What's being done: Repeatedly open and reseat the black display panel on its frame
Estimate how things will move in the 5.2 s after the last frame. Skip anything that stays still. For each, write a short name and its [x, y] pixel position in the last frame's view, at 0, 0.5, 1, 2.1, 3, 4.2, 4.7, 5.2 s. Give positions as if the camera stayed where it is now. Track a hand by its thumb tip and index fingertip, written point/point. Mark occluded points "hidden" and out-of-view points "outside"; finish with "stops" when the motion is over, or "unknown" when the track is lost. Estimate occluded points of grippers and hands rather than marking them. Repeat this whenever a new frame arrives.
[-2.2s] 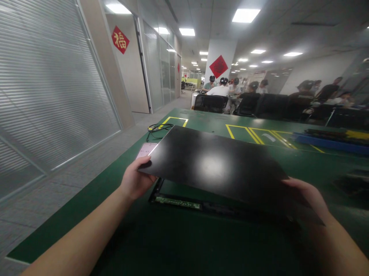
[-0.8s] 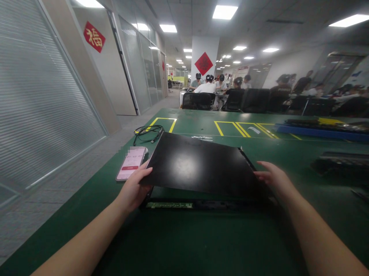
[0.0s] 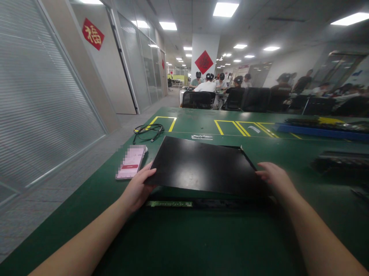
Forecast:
left hand: [159, 170]/[160, 156] [161, 170]/[162, 156] [161, 171]/[162, 157] [159, 170]/[160, 163] [158, 170]/[158, 167] [160, 177]/[161, 178] stops
right hand: [258, 163]/[255, 166] [256, 164]/[254, 168] [254, 167]/[254, 170] [255, 171]/[254, 173] stops

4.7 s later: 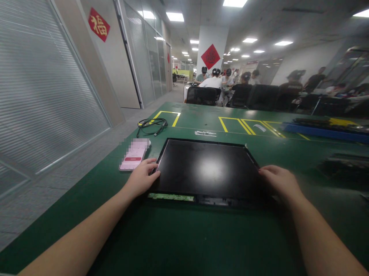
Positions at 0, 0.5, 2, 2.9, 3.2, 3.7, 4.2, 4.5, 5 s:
left hand: [164, 173]/[161, 172] [164, 172]/[162, 171] [157, 190]/[169, 181] [157, 171]/[163, 170] [155, 171]/[164, 170] [155, 171]/[164, 168] [154, 172]/[164, 161] [156, 169]/[164, 158] [160, 167]/[160, 157]

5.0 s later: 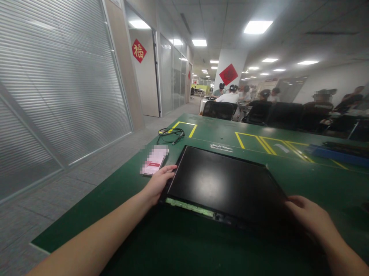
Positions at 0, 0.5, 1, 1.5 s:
left hand: [177, 176]/[178, 166] [185, 178]/[182, 167] [187, 180]/[185, 166] [186, 180]/[185, 165]

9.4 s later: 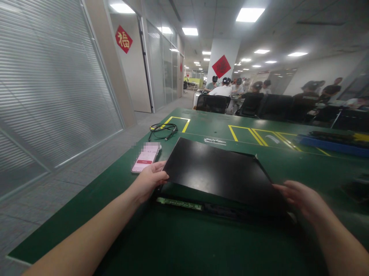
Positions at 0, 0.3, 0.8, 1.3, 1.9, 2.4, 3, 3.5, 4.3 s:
left hand: [171, 178]/[173, 168] [171, 179]/[170, 170] [175, 177]/[174, 165] [174, 178]/[172, 167] [175, 177]/[172, 165] [172, 176]/[173, 168] [171, 180]/[171, 173] [170, 181]/[170, 175] [171, 180]/[171, 176]

